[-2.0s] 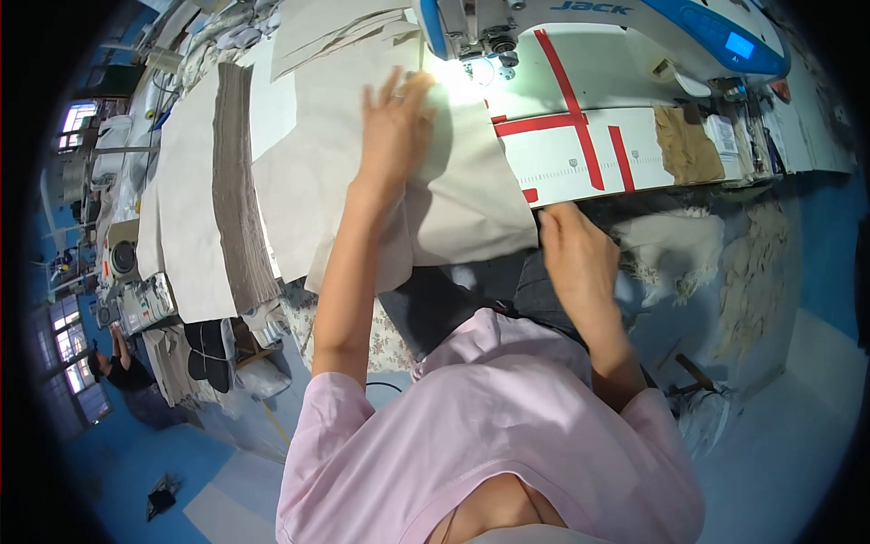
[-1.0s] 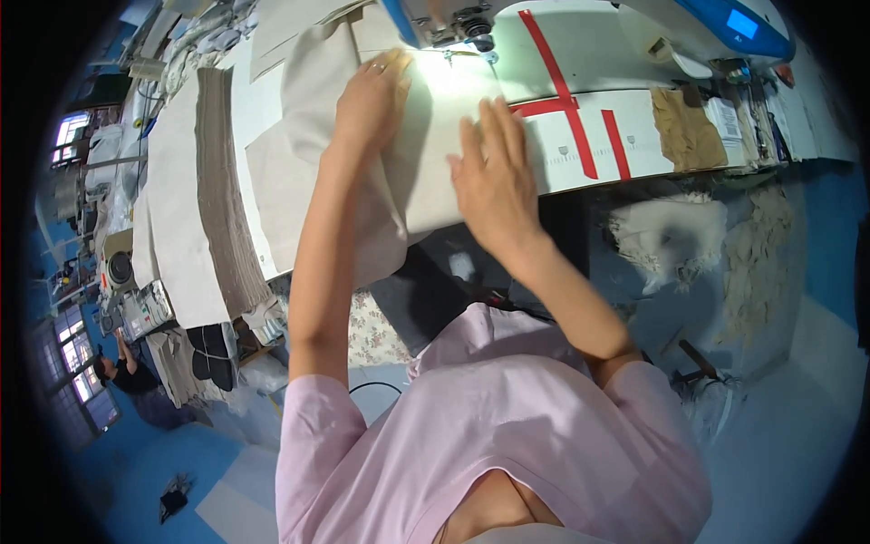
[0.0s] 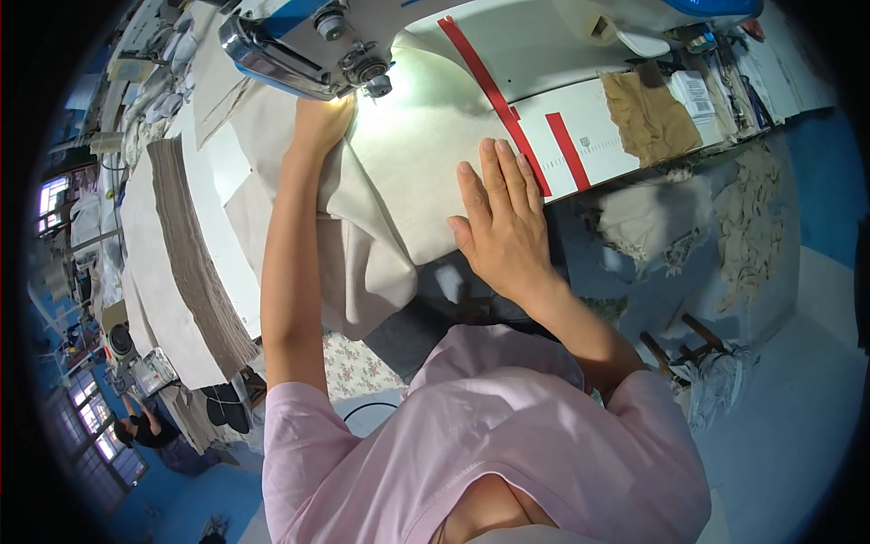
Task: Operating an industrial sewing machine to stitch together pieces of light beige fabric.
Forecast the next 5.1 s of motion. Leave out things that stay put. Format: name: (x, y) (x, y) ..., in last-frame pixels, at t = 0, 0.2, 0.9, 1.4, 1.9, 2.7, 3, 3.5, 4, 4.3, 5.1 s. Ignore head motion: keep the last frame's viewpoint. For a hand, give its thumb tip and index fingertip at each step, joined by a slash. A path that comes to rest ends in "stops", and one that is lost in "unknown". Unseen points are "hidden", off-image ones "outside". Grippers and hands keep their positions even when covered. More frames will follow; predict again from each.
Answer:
light beige fabric panel: (370, 184) (371, 185) (385, 178) (374, 193) (387, 179) (316, 162) (313, 160) (328, 190) (344, 202) (344, 202) (358, 186)
white fabric strip: hidden hidden hidden hidden hidden hidden hidden hidden (406, 184) (385, 161) (391, 139)
left hand: (347, 87)/(350, 77) (350, 87)/(351, 77) (343, 125)/(335, 102) (378, 188)/(373, 160) (385, 187)/(380, 159) (390, 199)/(377, 168) (397, 202)/(386, 170) (387, 185)/(381, 162) (394, 139)/(415, 139) (353, 114)/(373, 114) (369, 111)/(365, 118)

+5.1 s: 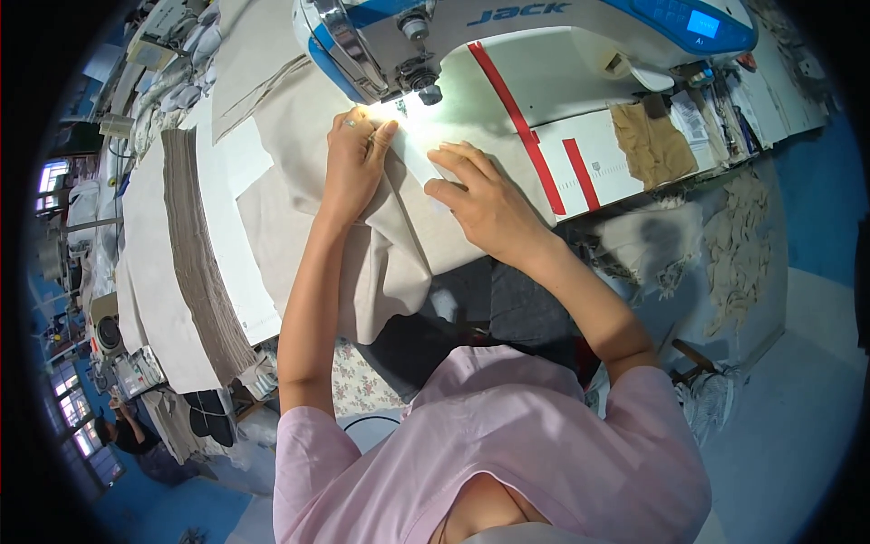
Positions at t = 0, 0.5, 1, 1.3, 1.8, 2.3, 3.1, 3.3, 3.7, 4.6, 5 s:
white fabric strip: (416, 152) (419, 161) (419, 173) stops
left hand: (396, 123)/(390, 131) (392, 126)/(377, 128) (393, 124)/(384, 125) (395, 123)/(385, 123) (413, 174)/(414, 153) (414, 184)/(416, 154) (427, 249)/(436, 225) (423, 246)/(435, 222) (433, 244)/(448, 222) (430, 246)/(445, 223) (439, 249)/(447, 224)
right hand: (452, 196)/(434, 186) (453, 202)/(433, 191) (448, 209)/(425, 205) (449, 209)/(424, 203) (453, 220)/(431, 205) (448, 220)/(433, 206) (485, 232)/(467, 230) (488, 231)/(466, 232) (480, 238)/(467, 233) (479, 240)/(473, 232) (485, 246)/(465, 228)

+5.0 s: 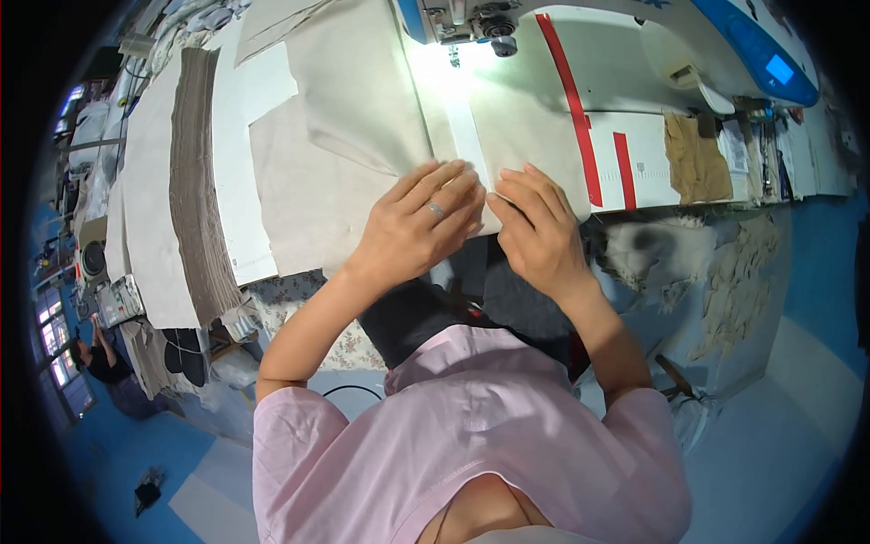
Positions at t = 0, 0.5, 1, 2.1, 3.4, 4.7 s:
light beige fabric panel: (421, 140) (415, 125) (414, 111) (404, 105) (423, 116) (485, 117)
white fabric strip: (464, 129) (458, 114) (454, 74) (435, 68) (410, 75) (475, 128)
left hand: (461, 214)/(477, 189) (453, 192)/(468, 150) (429, 105)/(442, 79) (371, 34)/(372, 17) (396, 121)/(388, 77) (483, 162)/(473, 118)
right hand: (510, 221)/(495, 197) (475, 194)/(482, 161) (455, 130)/(463, 92) (460, 116)/(470, 85) (473, 108)/(486, 78) (505, 95)/(508, 62)

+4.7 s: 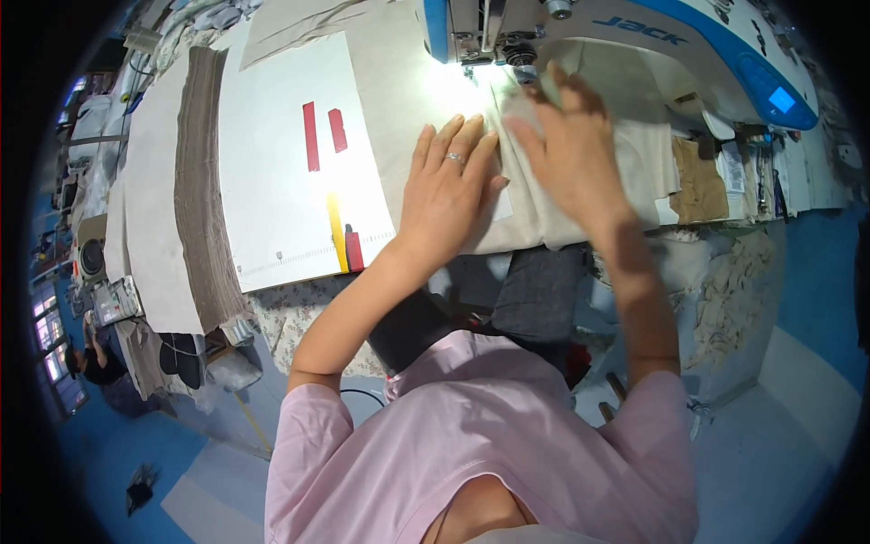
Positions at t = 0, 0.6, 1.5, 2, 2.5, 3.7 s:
light beige fabric panel: (500, 136) (506, 143) (500, 144) (496, 127) (490, 121) (447, 96)
white fabric strip: (491, 147) (483, 149) (472, 104) (472, 89) hidden (429, 51)
left hand: (496, 179)/(489, 137) (482, 184)/(476, 132) (476, 137)/(463, 103) (455, 98)/(440, 75) (448, 89)/(437, 56) (409, 88)/(389, 74)
right hand: (521, 116)/(526, 83) (504, 163)/(514, 121) (499, 97)/(516, 63) (498, 80)/(513, 44) (501, 80)/(508, 43) (546, 119)/(551, 96)

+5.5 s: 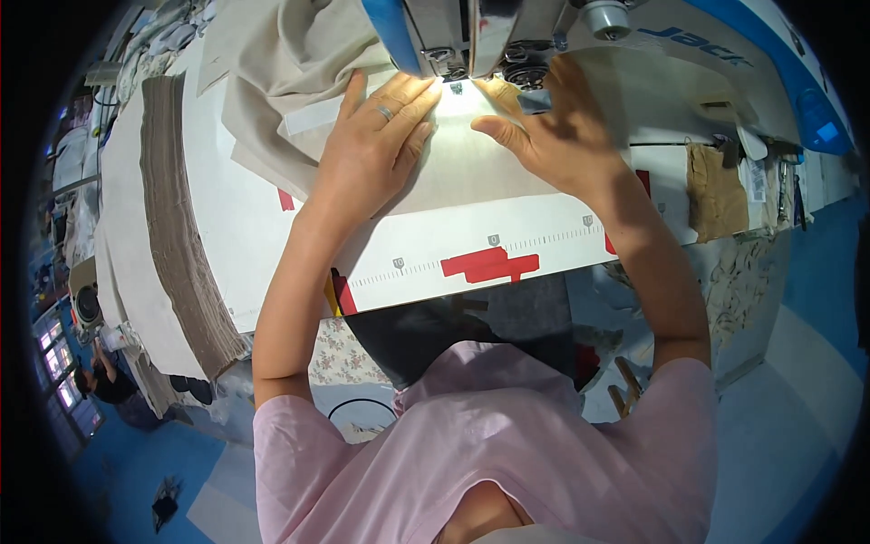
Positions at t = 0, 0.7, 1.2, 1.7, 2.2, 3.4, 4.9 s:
light beige fabric panel: (415, 109) (424, 107) (418, 103) (396, 99) (490, 161) stops
white fabric strip: (340, 120) (335, 109) (330, 105) (388, 87) (460, 140) (466, 181) (466, 157)
left hand: (424, 127)/(440, 92) (421, 118)/(433, 83) (423, 124)/(436, 89) (359, 91)/(328, 90) (419, 112)/(415, 80) (466, 157)/(444, 123) (453, 158)/(458, 115)
right hand: (477, 131)/(478, 80) (476, 130)/(486, 81) (487, 120)/(503, 71) (519, 105)/(524, 98) (499, 245)/(505, 242) (511, 138)/(512, 104) (487, 156)/(479, 119)

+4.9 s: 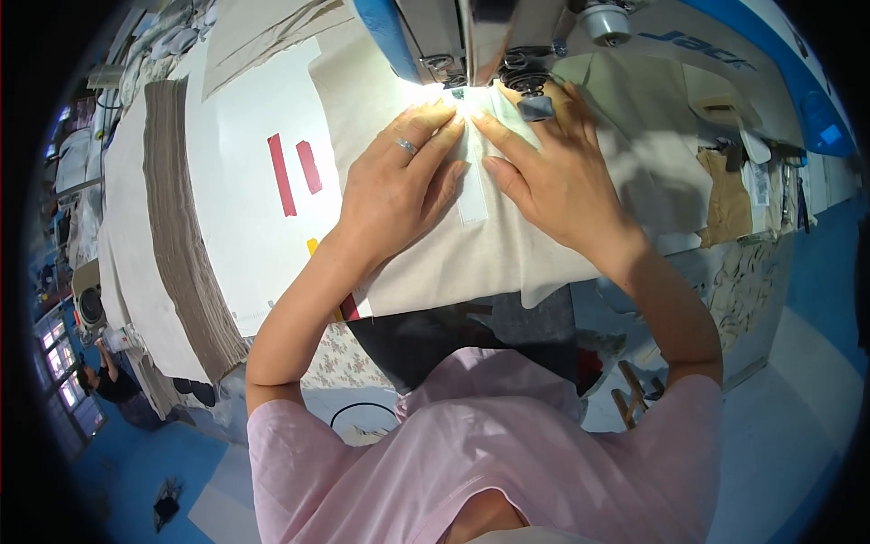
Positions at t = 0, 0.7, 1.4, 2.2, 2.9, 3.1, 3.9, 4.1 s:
light beige fabric panel: (496, 170) (495, 175) (494, 173) (497, 169) (488, 167) (459, 172) (345, 182) (343, 185)
white fabric strip: (469, 163) (466, 157) (458, 135) (460, 127) (440, 132) (407, 175) (260, 234) hidden
left hand: (455, 164)/(460, 121) (453, 151)/(446, 125) (446, 129)/(437, 96) (439, 120)/(419, 91) (432, 135)/(413, 107) (401, 177)/(386, 157) (466, 191)/(460, 170) (477, 172)/(464, 161)
right hand: (490, 162)/(481, 125) (483, 147)/(468, 99) (485, 125)/(501, 100) (485, 112)/(491, 92) (519, 131)/(519, 86) (490, 183)/(487, 133) (611, 208)/(617, 194) (746, 203)/(746, 194)

